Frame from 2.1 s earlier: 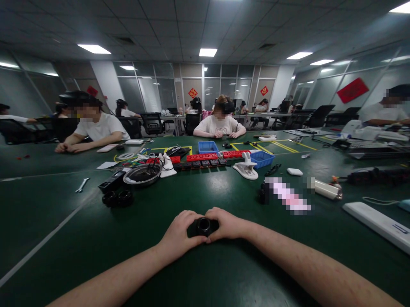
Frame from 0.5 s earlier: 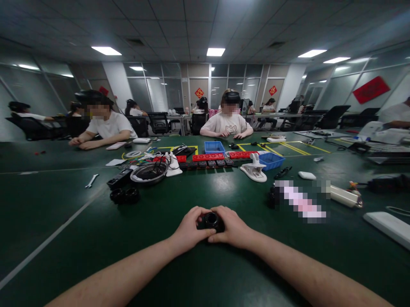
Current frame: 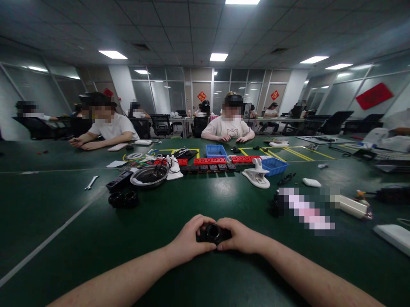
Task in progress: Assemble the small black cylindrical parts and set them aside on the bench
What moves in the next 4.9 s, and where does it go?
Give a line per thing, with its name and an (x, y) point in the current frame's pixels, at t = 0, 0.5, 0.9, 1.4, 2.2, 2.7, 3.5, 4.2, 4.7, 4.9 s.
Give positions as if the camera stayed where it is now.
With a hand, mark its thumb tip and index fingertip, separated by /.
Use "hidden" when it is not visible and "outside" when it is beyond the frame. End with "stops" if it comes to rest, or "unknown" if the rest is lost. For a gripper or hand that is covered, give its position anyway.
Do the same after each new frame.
right hand: (219, 252)/(213, 238) (212, 249)/(219, 234) (218, 258)/(209, 232) (221, 254)/(213, 238) (209, 255)/(215, 234) (221, 250)/(213, 239) (212, 248)/(219, 235) (219, 251)/(214, 238) (217, 250)/(217, 238) (211, 247)/(219, 234)

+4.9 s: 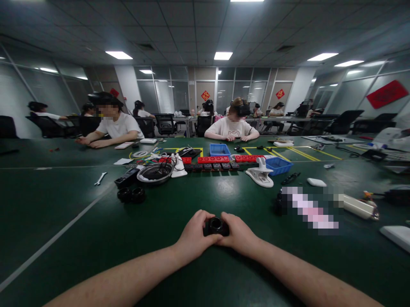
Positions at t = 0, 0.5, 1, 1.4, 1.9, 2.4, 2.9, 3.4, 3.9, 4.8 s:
right hand: (215, 242)/(222, 229) (222, 247)/(217, 232) (221, 244)/(217, 233) (221, 244)/(220, 233) (214, 247)/(216, 225) (222, 244)/(216, 232) (222, 242)/(218, 232) (213, 241)/(220, 229) (220, 242)/(215, 229) (213, 241)/(220, 227)

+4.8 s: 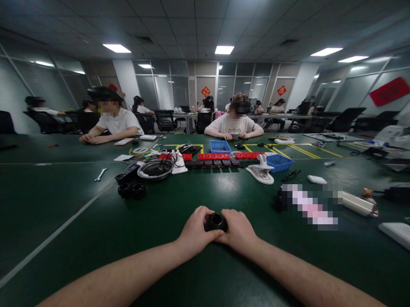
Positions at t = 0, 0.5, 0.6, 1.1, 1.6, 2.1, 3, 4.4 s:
right hand: (214, 236)/(221, 223) (223, 239)/(217, 227) (224, 239)/(217, 228) (223, 240)/(221, 228) (215, 245)/(217, 223) (222, 242)/(217, 229) (213, 237)/(220, 223) (214, 237)/(218, 221)

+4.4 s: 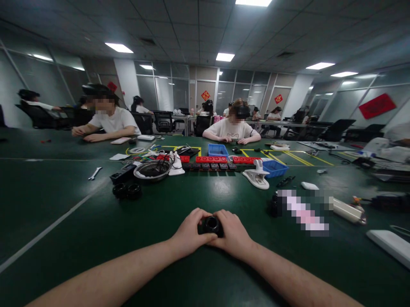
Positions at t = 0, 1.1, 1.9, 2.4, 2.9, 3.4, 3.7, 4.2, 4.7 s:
right hand: (209, 240)/(213, 224) (217, 242)/(213, 230) (215, 244)/(211, 228) (218, 241)/(212, 229) (216, 246)/(219, 230) (211, 248)/(209, 225) (219, 244)/(212, 232) (218, 246)/(213, 232) (209, 237)/(218, 227)

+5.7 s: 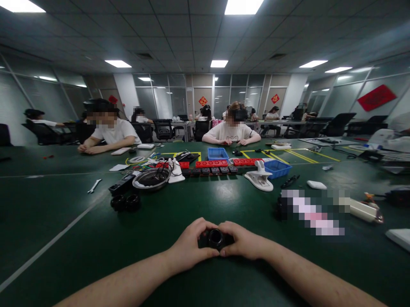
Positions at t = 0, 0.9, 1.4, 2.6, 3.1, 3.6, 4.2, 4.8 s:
black plastic part with cylindrical socket: (215, 239) (214, 236) (214, 236) (214, 237) (213, 232) (213, 234) (214, 235) (213, 231)
left hand: (218, 253)/(219, 233) (216, 250)/(218, 229) (217, 250)/(218, 230) (216, 252)/(218, 229) (217, 246)/(211, 227) (216, 247)/(214, 227) (217, 252)/(217, 229) (217, 245)/(214, 226)
right hand: (221, 258)/(216, 243) (220, 255)/(211, 239) (220, 254)/(214, 242) (221, 256)/(213, 242) (214, 246)/(220, 239) (216, 249)/(210, 234) (219, 250)/(216, 239) (211, 248)/(212, 230)

